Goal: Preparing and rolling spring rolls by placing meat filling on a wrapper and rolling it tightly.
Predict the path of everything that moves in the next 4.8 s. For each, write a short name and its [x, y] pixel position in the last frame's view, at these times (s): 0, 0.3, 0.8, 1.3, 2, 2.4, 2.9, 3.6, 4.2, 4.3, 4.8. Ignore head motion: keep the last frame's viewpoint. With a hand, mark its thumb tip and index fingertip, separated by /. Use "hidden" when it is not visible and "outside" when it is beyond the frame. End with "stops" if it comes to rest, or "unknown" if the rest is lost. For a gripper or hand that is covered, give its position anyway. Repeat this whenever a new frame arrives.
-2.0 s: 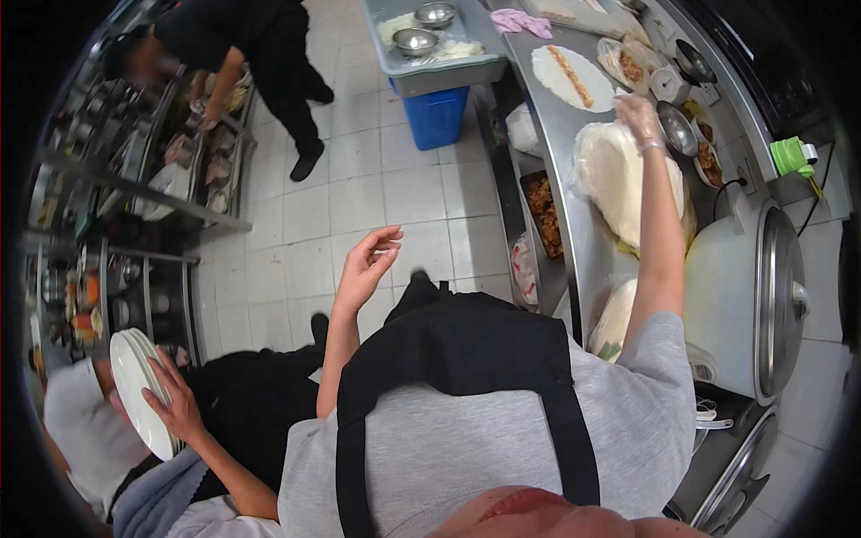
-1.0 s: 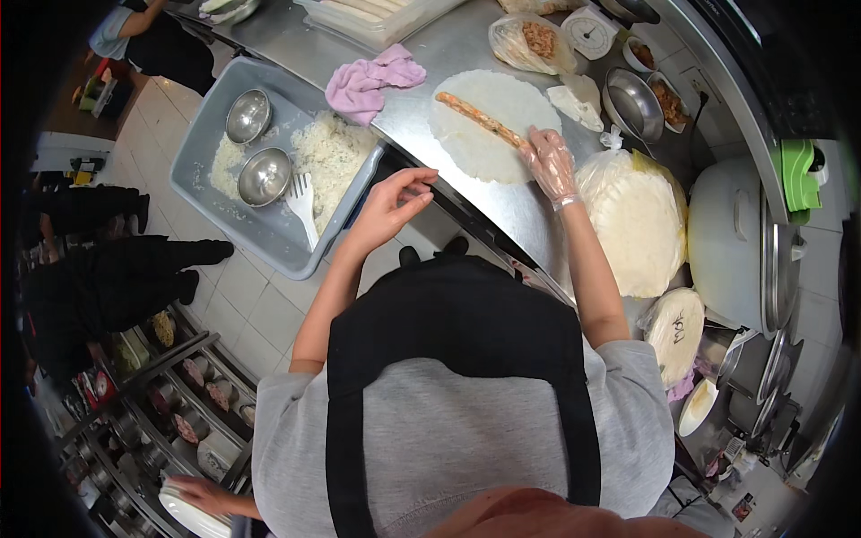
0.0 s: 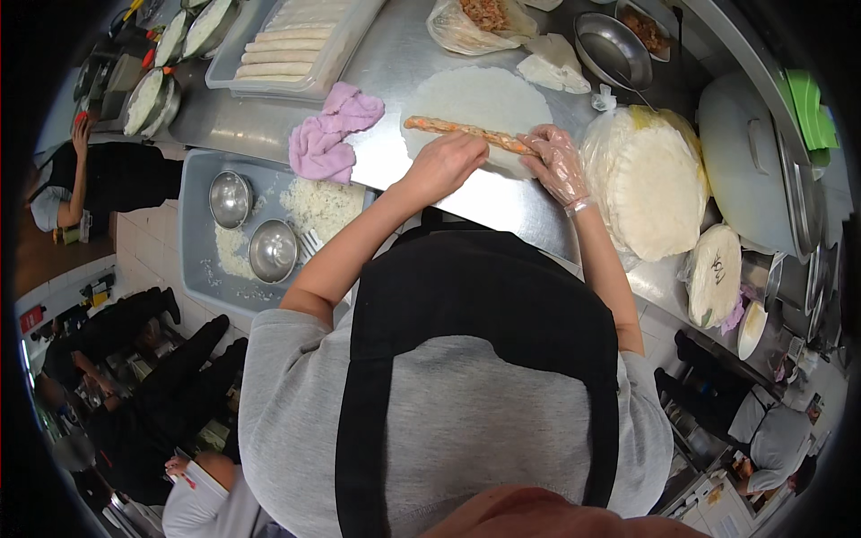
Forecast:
spring roll wrapper with meat filling: [476, 130] [481, 119] [480, 108] [484, 117] [484, 120] [481, 122] [463, 123] [464, 124] [483, 127] stops
left hand: [483, 161]/[480, 154] [500, 102]/[498, 97] [475, 140]/[486, 114] [486, 135]/[488, 113] [533, 158]/[533, 137] [499, 145]/[494, 125] [442, 136]/[440, 117] [465, 142]/[460, 124] [501, 153]/[496, 131] [504, 153]/[499, 131] [546, 168]/[548, 148]
right hand: [525, 162]/[525, 134] [529, 147]/[533, 131] [507, 119]/[513, 108] [521, 103]/[530, 112] [512, 89]/[517, 102] [483, 77]/[497, 81] [456, 76]/[474, 82] [453, 77]/[475, 81] [454, 75]/[472, 87] [453, 78]/[471, 89] [456, 79]/[479, 87]

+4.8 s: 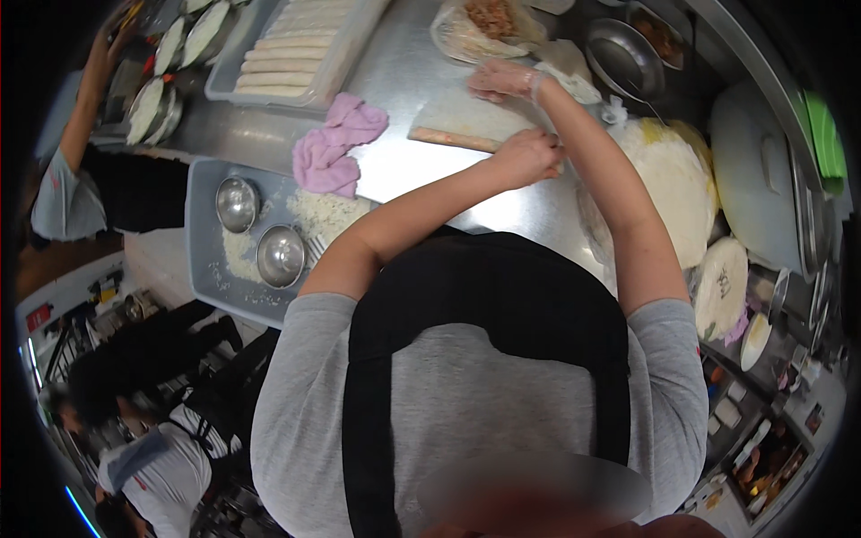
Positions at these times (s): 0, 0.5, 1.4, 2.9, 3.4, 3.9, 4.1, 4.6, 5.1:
spring roll wrapper with meat filling: [486, 137] [489, 139] [459, 136] [484, 131] [487, 127] [480, 145] [483, 147] [483, 145] hidden
left hand: [554, 179]/[556, 157] [439, 148]/[434, 131] [448, 148]/[447, 132] [488, 151]/[504, 126] [484, 133]/[502, 121] [488, 184]/[498, 150] [488, 188]/[497, 151] [494, 196]/[495, 150] unknown
right hand: [463, 87]/[486, 95] [465, 81]/[488, 92] [469, 153]/[476, 134] [527, 133]/[525, 127] [519, 138]/[518, 127] [601, 58]/[606, 54] [612, 63]/[625, 54] [549, 115]/[566, 108] [514, 131]/[536, 119]

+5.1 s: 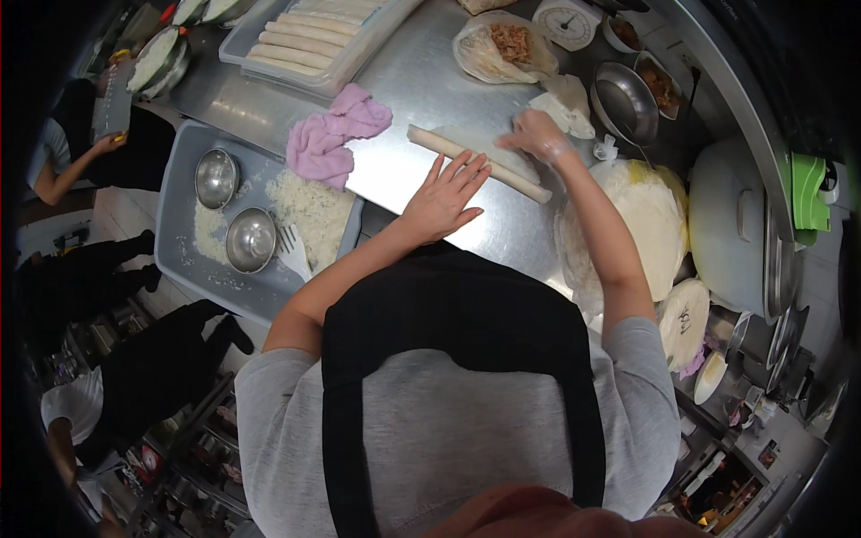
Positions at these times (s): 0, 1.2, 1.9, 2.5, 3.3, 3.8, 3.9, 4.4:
right hand: [506, 153]/[529, 145] [485, 142]/[505, 131] [611, 94]/[626, 97] [473, 128]/[495, 120] [528, 166]/[548, 160] [504, 142]/[529, 139] [508, 148]/[532, 143] [542, 181]/[559, 170]

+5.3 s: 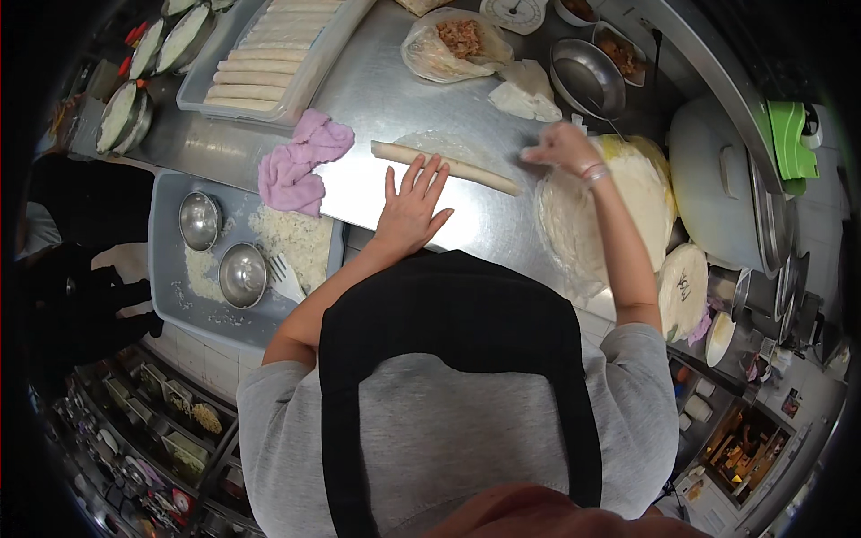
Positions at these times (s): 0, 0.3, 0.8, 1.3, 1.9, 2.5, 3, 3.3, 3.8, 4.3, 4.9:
spring roll wrapper with meat filling: [445, 165] [447, 164] [448, 161] [449, 140] [440, 178] [515, 128] [537, 149] [545, 138] [559, 115] [529, 143] [531, 151]
left hand: [449, 211]/[445, 166] [451, 209]/[444, 165] [443, 191]/[451, 160] [443, 151]/[457, 136] [440, 180]/[452, 165] [537, 157]/[535, 135] [579, 143]/[586, 131] [583, 144]/[578, 145] [607, 124]/[606, 84] [596, 142]/[570, 136] [580, 149]/[577, 147]
right hand: [527, 154]/[552, 150] [501, 173]/[518, 159] [502, 161]/[516, 150] [477, 152]/[475, 145] [479, 178]/[475, 171] [582, 173]/[587, 157] [546, 163]/[566, 128] [586, 155]/[586, 122] [552, 151]/[555, 127] [594, 168]/[594, 136] [587, 167]/[586, 141]

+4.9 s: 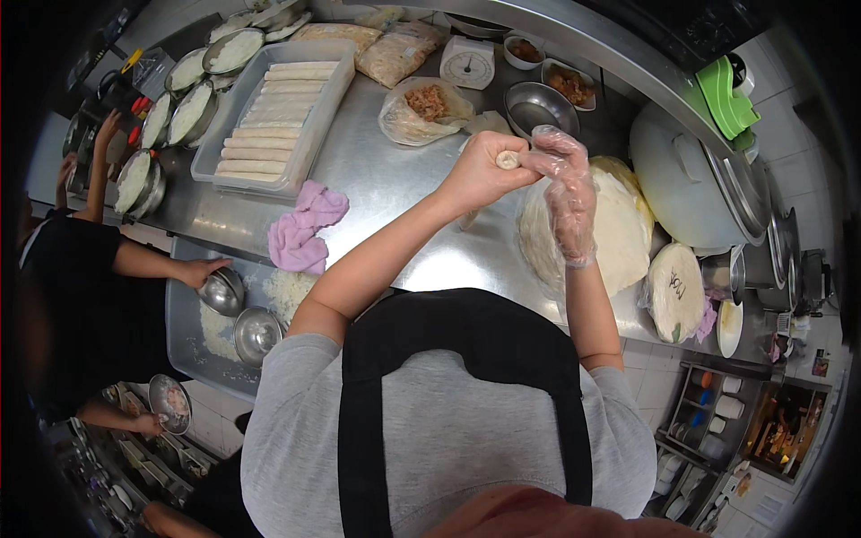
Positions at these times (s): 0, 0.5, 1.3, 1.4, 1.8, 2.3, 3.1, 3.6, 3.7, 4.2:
spring roll wrapper with meat filling: [490, 186] [490, 194] [440, 136] [429, 149] [402, 160] [440, 144] [462, 148] [458, 147] [480, 158] [499, 167]
left hand: [533, 175]/[531, 174] [543, 186]/[547, 179] [376, 113]/[422, 100] [381, 128]/[418, 117] [357, 135]/[390, 120] [396, 114]/[436, 102] [424, 120]/[463, 108] [367, 117]/[451, 104] [378, 129]/[475, 131] [538, 163]/[524, 163]
right hand: [533, 185]/[530, 164] [545, 185]/[530, 164] [483, 184]/[471, 167] [476, 179]/[468, 164] [537, 113]/[540, 110] [494, 119]/[508, 123] [470, 149]/[466, 143] [529, 173]/[515, 158] [557, 151]/[545, 137] [553, 133]/[551, 114]

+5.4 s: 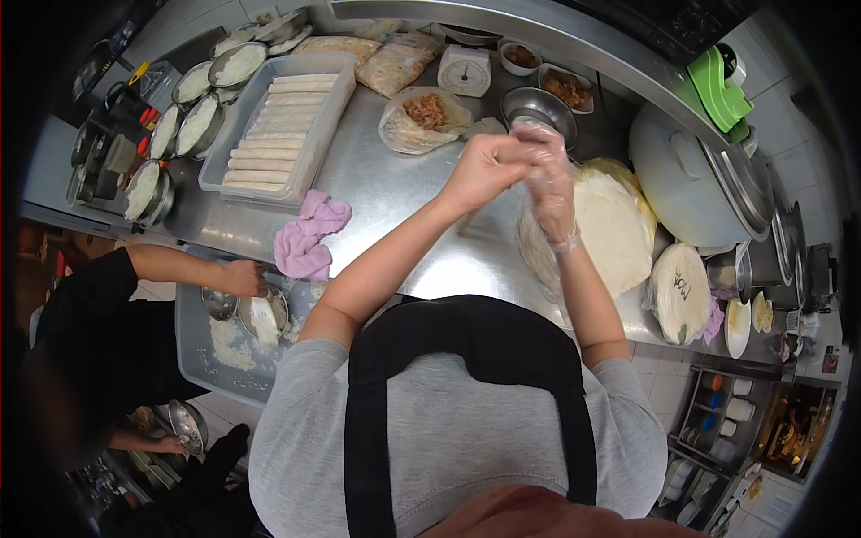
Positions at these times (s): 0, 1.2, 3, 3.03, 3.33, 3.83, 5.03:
spring roll wrapper with meat filling: [484, 186] [482, 184] [409, 217] [402, 219] [390, 185] [377, 194] [295, 113]
left hand: [531, 172]/[530, 165] [522, 170]/[516, 170] [427, 170]/[418, 182] [433, 175]/[416, 188] [427, 188]/[424, 180] [278, 163]/[287, 129] [305, 238]/[290, 220]
right hand: [503, 173]/[499, 154] [514, 182]/[512, 149] [423, 210]/[407, 211] [420, 205]/[406, 203] [405, 199]/[386, 182] [365, 208]/[354, 182] [291, 133]/[295, 123]

